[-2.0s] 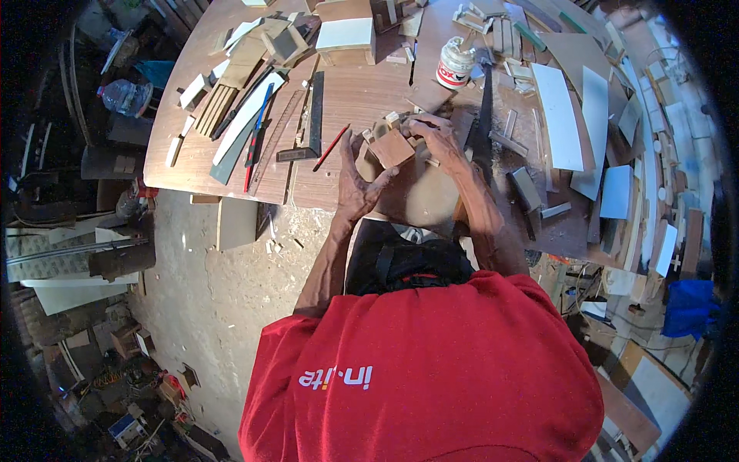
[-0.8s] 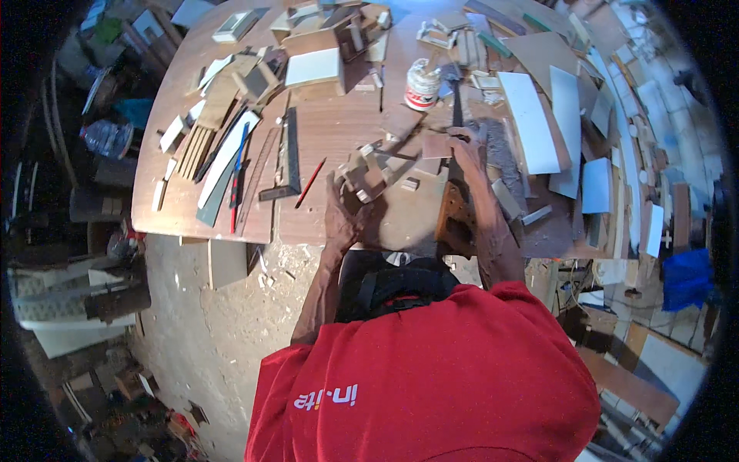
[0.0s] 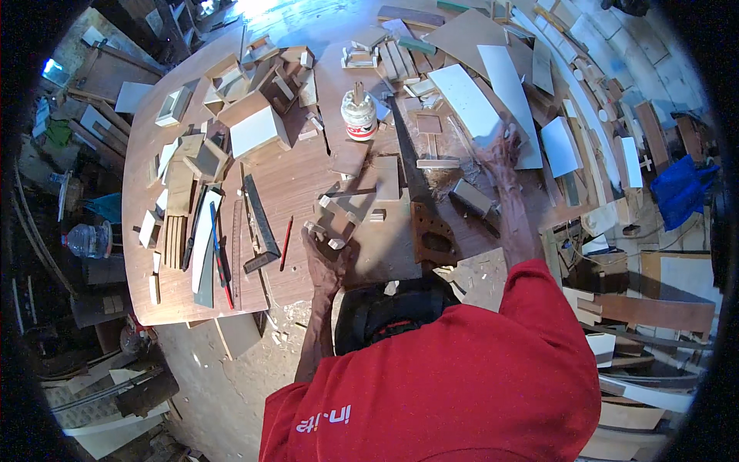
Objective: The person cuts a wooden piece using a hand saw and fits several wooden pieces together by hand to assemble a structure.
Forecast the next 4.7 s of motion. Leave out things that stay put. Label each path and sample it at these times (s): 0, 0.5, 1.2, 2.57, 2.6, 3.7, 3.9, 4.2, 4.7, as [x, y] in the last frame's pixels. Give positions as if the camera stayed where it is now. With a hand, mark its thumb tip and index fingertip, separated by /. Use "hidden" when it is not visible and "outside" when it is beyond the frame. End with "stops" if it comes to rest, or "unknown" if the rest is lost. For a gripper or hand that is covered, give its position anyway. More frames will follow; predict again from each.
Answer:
miniature wooden chair frame: [333, 222] [326, 223] [324, 227] [328, 237] [326, 239] [329, 235] [325, 236] [326, 230] [326, 230]
long white panel: [468, 104] [478, 93] [472, 73] [510, 95] stops
left hand: [350, 247]/[307, 225] [344, 248]/[303, 229] [342, 249]/[307, 232] [339, 258]/[306, 241] [339, 260]/[304, 243] [342, 255]/[310, 239] [341, 256]/[310, 240] [343, 251]/[312, 235] [342, 250]/[311, 233]
right hand: [478, 142]/[502, 118] [489, 127]/[511, 106] [471, 104]/[490, 91] [443, 90]/[450, 86] [440, 92]/[446, 89] [456, 86]/[453, 87] [452, 94]/[449, 95] [452, 97]/[445, 98] [444, 89]/[437, 91]

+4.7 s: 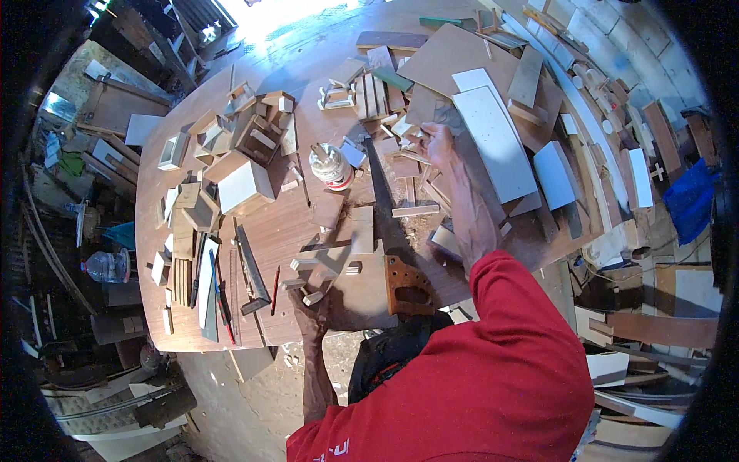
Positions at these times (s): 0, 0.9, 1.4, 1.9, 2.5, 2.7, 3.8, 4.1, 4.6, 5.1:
long white panel: [497, 143] [511, 139] [517, 151] stops
narrow wooden strip: [416, 210] [416, 210] [416, 210] [416, 210] [416, 210] [414, 208] [302, 331] [282, 330] [269, 330] [272, 336]
large brown rectangular board: hidden [478, 170] [483, 185] [492, 170] [493, 177] stops
long pinkish-brown wooden block: [461, 202] [461, 202] [461, 202] [461, 202] [470, 185] stops
left hand: [327, 296]/[299, 279] [328, 297]/[297, 282] [329, 297]/[295, 280] [328, 297]/[293, 279] [328, 295]/[291, 278] [327, 293]/[296, 277] [316, 310]/[322, 304] [313, 307]/[313, 298] [311, 305]/[308, 299] [331, 314]/[324, 312]
right hand: [427, 123]/[421, 124] [483, 126]/[493, 115] [453, 170]/[457, 147] [461, 149]/[469, 131] [452, 188]/[452, 168] [430, 206]/[432, 193] [351, 294]/[347, 282] [340, 271]/[342, 265] [334, 267]/[336, 262] [348, 269]/[347, 252]

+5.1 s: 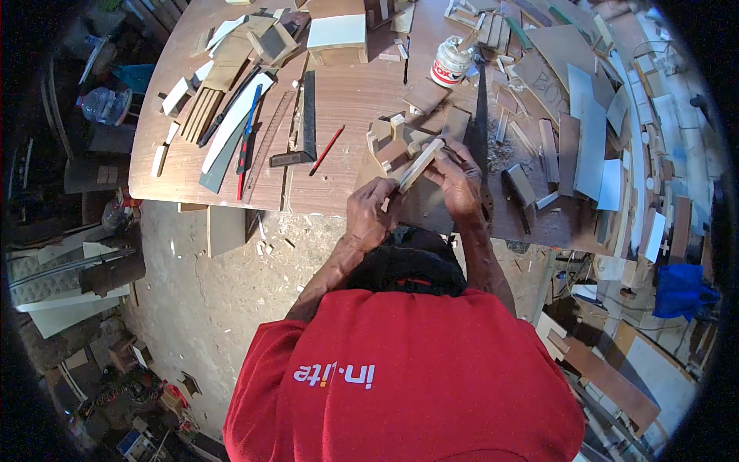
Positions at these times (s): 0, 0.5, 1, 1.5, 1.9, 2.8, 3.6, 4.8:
narrow wooden strip: [419, 165] [503, 146] [501, 133] stops
larger square plywood piece: [426, 96] [426, 96] [426, 96] [426, 96] [426, 96] [426, 96] [428, 100] [397, 152]
large brown rectangular board: [568, 155] [568, 155] [568, 155] [568, 155] [570, 143] [556, 138] stops
left hand: [399, 194]/[395, 188] [380, 201]/[374, 187] [378, 211]/[374, 208] [372, 204]/[359, 189] [381, 193]/[351, 163] [385, 176]/[352, 142] [389, 177]/[358, 143] [392, 176]/[369, 143]
right hand: [439, 154]/[437, 140] [505, 140]/[515, 133] [532, 166]/[545, 162] [552, 182]/[556, 193] [564, 184]/[560, 182] [526, 165]/[522, 167] [420, 121]/[440, 100] [386, 178]/[422, 145]

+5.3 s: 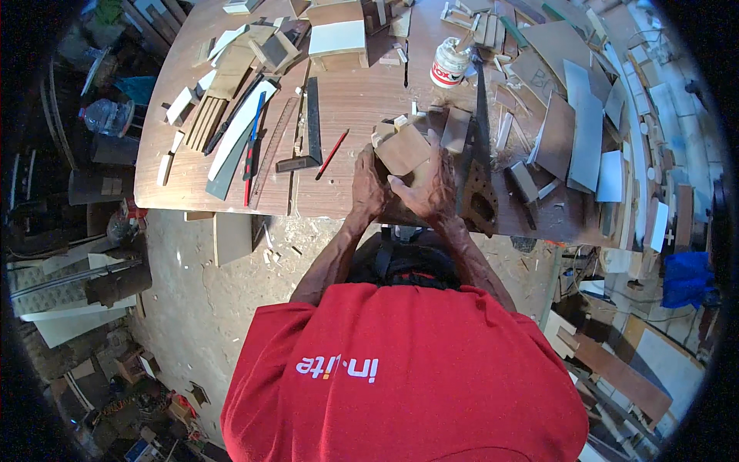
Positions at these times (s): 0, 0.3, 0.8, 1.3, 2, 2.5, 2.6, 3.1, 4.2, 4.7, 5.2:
miniature wooden chair frame: [391, 132] [390, 134] [390, 133] [396, 146] [389, 141] [359, 93] [360, 91] stops
larger square plywood piece: [404, 150] [405, 152] [409, 151] [514, 115] [525, 106] stops
large brown rectangular board: [555, 136] [555, 136] [555, 136] [555, 136] [555, 136] [556, 138] [555, 137] [555, 139] [549, 138] [432, 184] [397, 181]
left hand: [395, 177]/[374, 144] [393, 179]/[374, 145] [393, 175]/[376, 144] [396, 179]/[368, 144] [396, 170]/[355, 133] [370, 118]/[332, 88] [371, 114]/[332, 85] [365, 121]/[331, 86] [416, 168]/[409, 146] [393, 169]/[395, 161] [354, 178]/[355, 172]
right hand: [394, 181]/[435, 132] [392, 180]/[438, 128] [394, 180]/[439, 132] [496, 122]/[526, 117] [518, 126]/[533, 122] [547, 170]/[546, 176] [548, 171]/[542, 174] [547, 171]/[543, 173] [556, 187]/[556, 179] [485, 196]/[481, 194] [461, 215]/[476, 207]

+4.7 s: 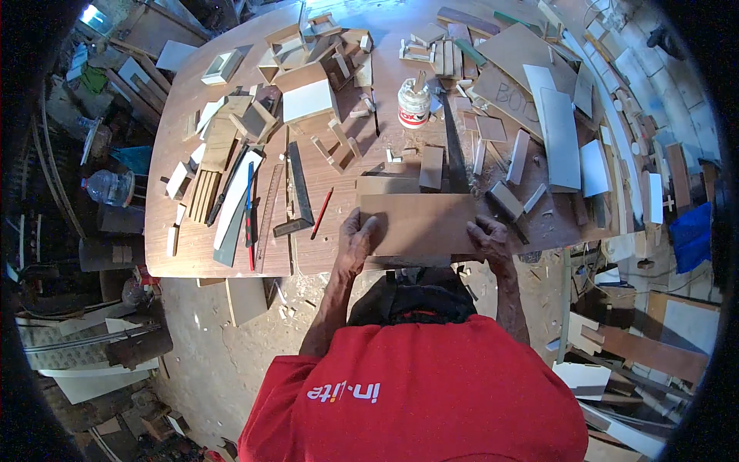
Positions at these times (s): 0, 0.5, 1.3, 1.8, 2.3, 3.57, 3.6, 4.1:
large brown rectangular board: [417, 225] [384, 228] [390, 224] [388, 229] [387, 229] [338, 202] [336, 201] [324, 189]
left hand: [378, 218]/[380, 210] [345, 232]/[346, 226] [354, 230]/[344, 222] [353, 232]/[342, 223] [347, 230]/[341, 228] [302, 222]/[303, 221] [300, 221]/[301, 219] [293, 208]/[278, 202]
right hand: [470, 225]/[468, 223] [452, 247]/[466, 236] [463, 228]/[478, 216] [451, 229]/[467, 214] [450, 233]/[463, 220] [392, 186]/[387, 177] [389, 184]/[383, 177] [374, 170]/[368, 159]

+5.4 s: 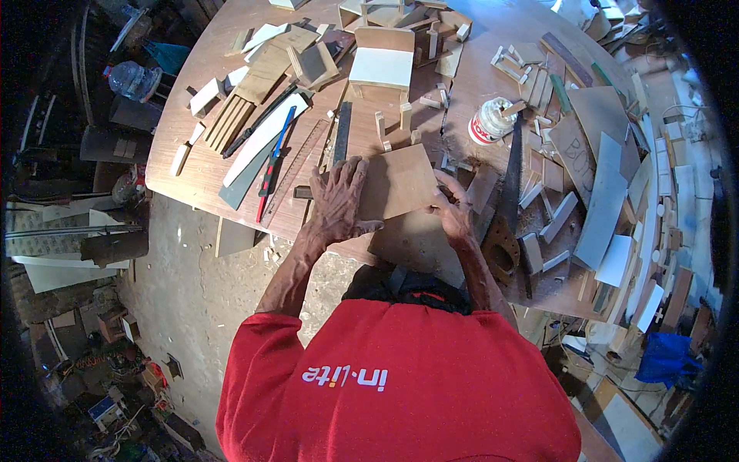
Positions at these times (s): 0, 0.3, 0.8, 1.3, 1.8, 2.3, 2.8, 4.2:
large brown rectangular board: [379, 187] [376, 188] [377, 189] [376, 181] [375, 167] [372, 159] [372, 159] [399, 222]
small rectangular plywood piece: [482, 187] [482, 187] [482, 187] [482, 187] [482, 187] [482, 187] [482, 187] [472, 158]
left hand: [379, 227]/[365, 161] [375, 226]/[361, 161] [374, 227]/[362, 162] [375, 220]/[363, 157] [374, 205]/[361, 143] [369, 200]/[357, 138] [370, 199]/[360, 138] [399, 251]/[392, 199]
right hand: [434, 188]/[432, 174] [431, 191]/[429, 175] [433, 191]/[432, 176] [432, 186]/[431, 170] [434, 170]/[431, 156] [428, 163]/[425, 151] [430, 162]/[425, 152] [455, 154]/[457, 152]

